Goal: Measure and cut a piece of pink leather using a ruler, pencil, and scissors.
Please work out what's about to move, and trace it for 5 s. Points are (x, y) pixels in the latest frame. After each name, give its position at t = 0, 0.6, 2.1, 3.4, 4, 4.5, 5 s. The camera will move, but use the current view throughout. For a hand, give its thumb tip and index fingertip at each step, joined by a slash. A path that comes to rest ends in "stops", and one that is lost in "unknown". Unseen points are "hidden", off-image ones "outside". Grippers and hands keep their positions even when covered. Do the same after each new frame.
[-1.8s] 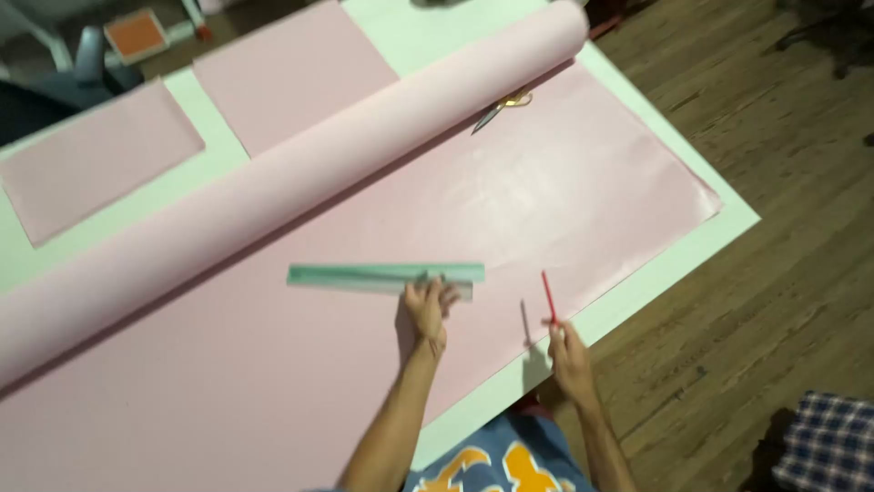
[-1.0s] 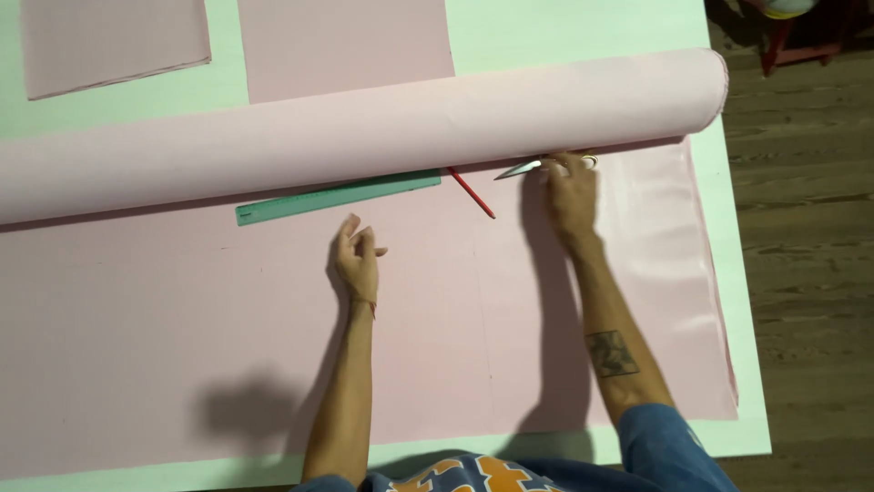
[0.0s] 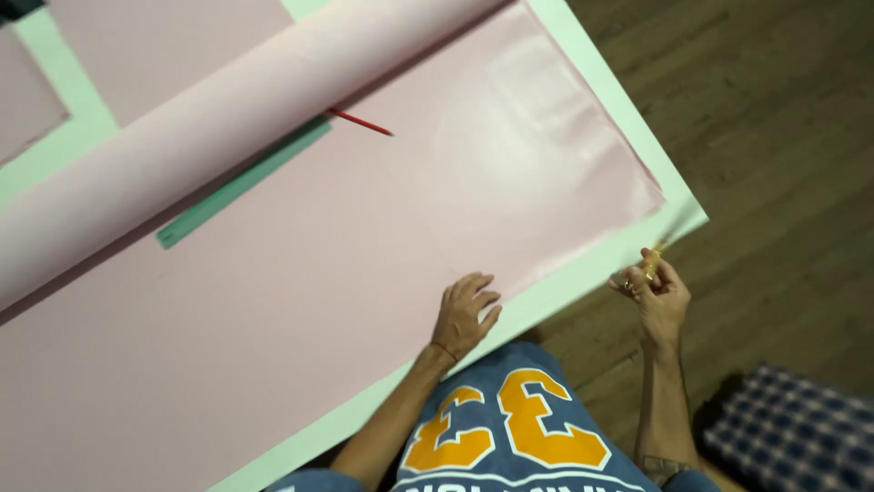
gold-handled scissors: (655, 254) (711, 312) (705, 255) (706, 258) (707, 257) stops
left hand: (501, 308)/(498, 299) (632, 283)/(633, 265) (675, 239)/(674, 246) stops
right hand: (632, 269)/(645, 253) (707, 321)/(663, 335) (691, 293)/(679, 309) (694, 297)/(689, 313) (694, 296)/(688, 311) (691, 297)/(692, 311) (689, 290)/(693, 306)

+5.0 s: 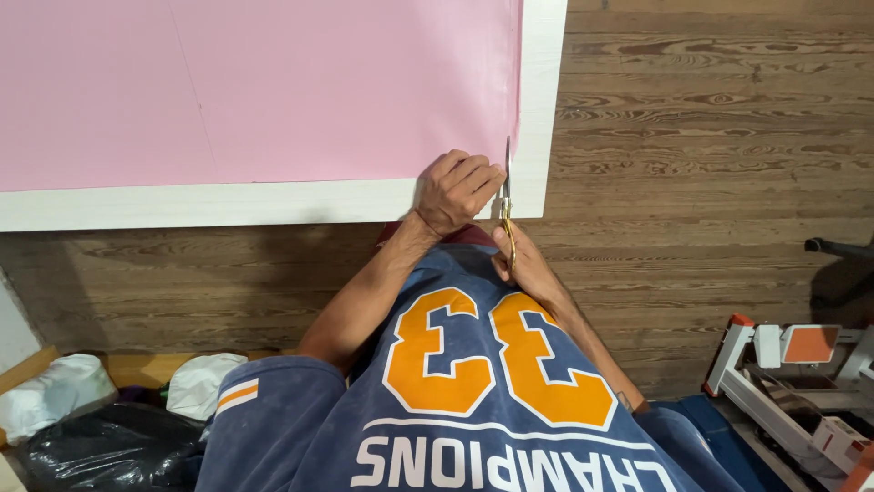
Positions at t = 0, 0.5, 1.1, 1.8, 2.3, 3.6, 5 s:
gold-handled scissors: (507, 202) (508, 191) (510, 182) (511, 176) (509, 175) (507, 158) (508, 121)
left hand: (501, 171)/(500, 173) (499, 171)/(499, 173) (496, 172)/(499, 172) (495, 175)/(497, 174) (492, 173)/(494, 171) (488, 192)/(488, 176) (482, 199)/(477, 183)
right hand: (500, 228)/(497, 244) (500, 215)/(498, 232) (505, 207)/(498, 226) (508, 198)/(501, 219) (500, 196)/(502, 215) (502, 175)/(495, 198) (504, 145)/(492, 166)

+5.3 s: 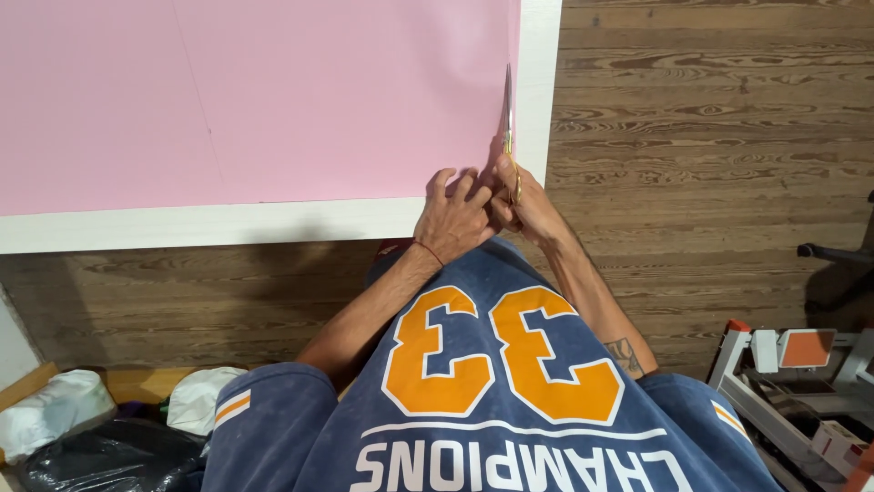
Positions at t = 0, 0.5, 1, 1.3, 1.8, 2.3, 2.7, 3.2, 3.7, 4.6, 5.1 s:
gold-handled scissors: (508, 134) (508, 118) (507, 115) (508, 104) (509, 88) (510, 66) (508, 52) (508, 29) (511, 7) outside outside
left hand: (491, 214)/(473, 208) (502, 216)/(476, 212) (505, 216)/(476, 212) (506, 216)/(480, 211) (506, 216)/(492, 198) (509, 215)/(501, 189) (508, 219)/(502, 180) (508, 217)/(505, 175) (508, 219)/(504, 176) (508, 219)/(504, 176) (507, 217)/(505, 184)
right hand: (506, 155)/(492, 175) (506, 135)/(491, 159) (502, 129)/(493, 156) (502, 123)/(493, 147) (507, 105)/(496, 133) (511, 80)/(496, 113) (506, 72)/(481, 105) (508, 50)/(480, 86) (515, 23)/(478, 60) outside/(507, 43) outside/(503, 22)

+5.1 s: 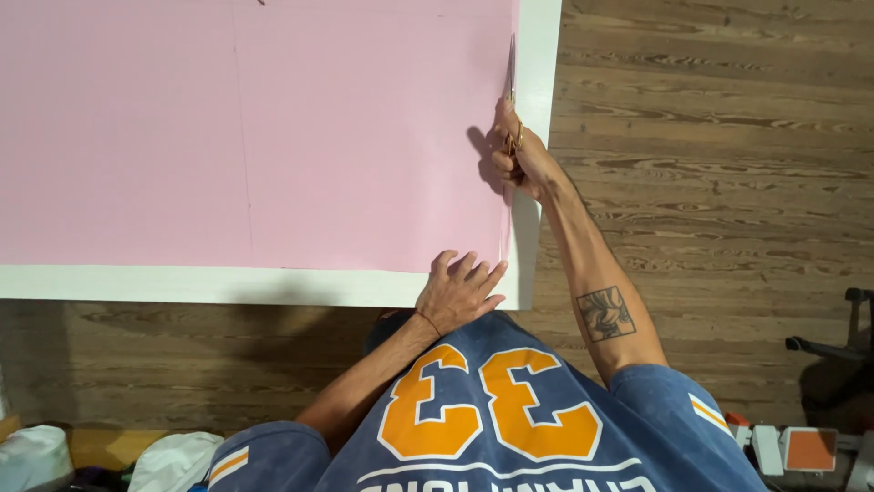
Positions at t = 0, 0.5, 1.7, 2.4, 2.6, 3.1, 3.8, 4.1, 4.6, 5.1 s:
gold-handled scissors: (512, 92) (515, 80) (514, 58) (512, 29) (516, 14) (597, 38) outside outside outside (842, 414)
thin pink leather strip: hidden hidden hidden (510, 173) (510, 173) (528, 176) (522, 199) (530, 239) (504, 299) (390, 348)
left hand: (504, 293)/(502, 263) (504, 295)/(503, 265) (503, 294)/(503, 265) (500, 295)/(495, 273) (495, 294)/(489, 277) (503, 297)/(495, 278) (522, 220)/(526, 220) (540, 249)/(557, 237) (509, 325)/(517, 312) (395, 373)/(390, 360)
right hand: (509, 98)/(504, 134) (512, 83)/(504, 123) (507, 61)/(508, 103) (509, 26)/(502, 69) (519, 11)/(499, 61) (614, 46)/(579, 76) (862, 351)/(833, 339) outside outside outside

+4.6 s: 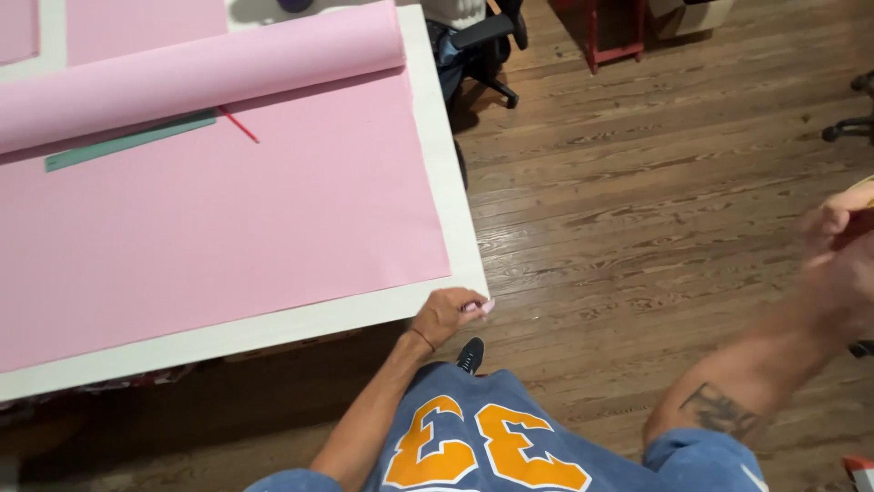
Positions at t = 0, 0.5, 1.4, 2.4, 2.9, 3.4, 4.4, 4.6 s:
gold-handled scissors: (863, 189) (772, 282) (700, 356) (741, 374) (615, 265) (473, 233) (365, 258) (365, 260)
thin pink leather strip: (479, 306) (387, 373) (484, 365) hidden hidden hidden hidden hidden
left hand: (481, 314)/(484, 301) (390, 381)/(382, 368) (490, 370)/(492, 364) (530, 239)/(515, 210) (598, 303)/(584, 289) (509, 267)/(468, 237) (403, 260)/(363, 270) (404, 263)/(367, 273)
right hand: (872, 196)/(835, 246) (806, 204)/(798, 227) (707, 345)/(686, 349) (741, 366)/(727, 374) (619, 285)/(604, 280) (491, 270)/(471, 241) outside outside

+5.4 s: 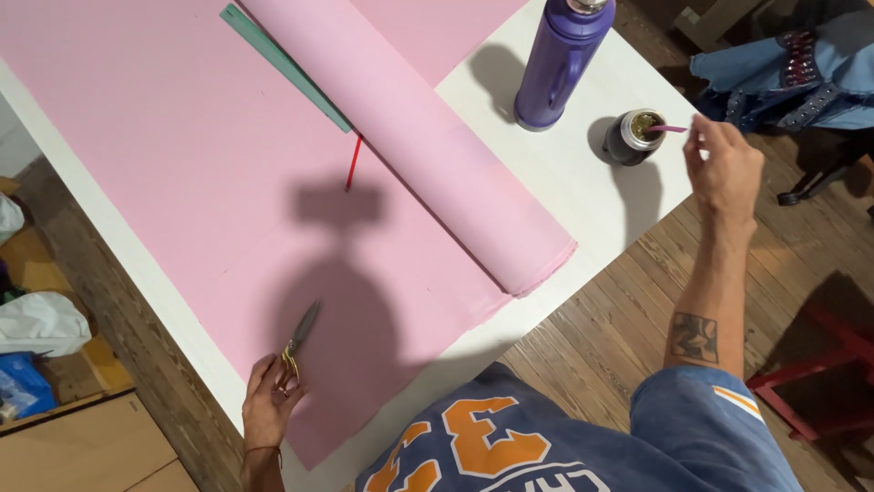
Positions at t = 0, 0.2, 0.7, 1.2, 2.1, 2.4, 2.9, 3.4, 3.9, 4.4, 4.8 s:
dark mate cup with pink straw: (635, 137) (635, 137) (635, 137) (635, 137) (644, 128) (639, 139) (594, 223) (439, 419) outside outside outside
left hand: (306, 389)/(284, 361) (305, 388)/(282, 359) (315, 366)/(294, 329) (325, 352)/(302, 324) (321, 403)/(302, 378) (324, 391)/(303, 373) (329, 374)/(310, 355) (308, 407)/(290, 389) (284, 433)/(265, 416) (288, 428)/(271, 411) (289, 426)/(271, 409)
right hand: (696, 130)/(698, 118) (752, 146)/(758, 127) (555, 402)/(549, 388) (587, 365)/(576, 369) (630, 165)/(662, 109) (610, 168)/(655, 122) (542, 256)/(621, 208) outside/(426, 397) outside outside outside

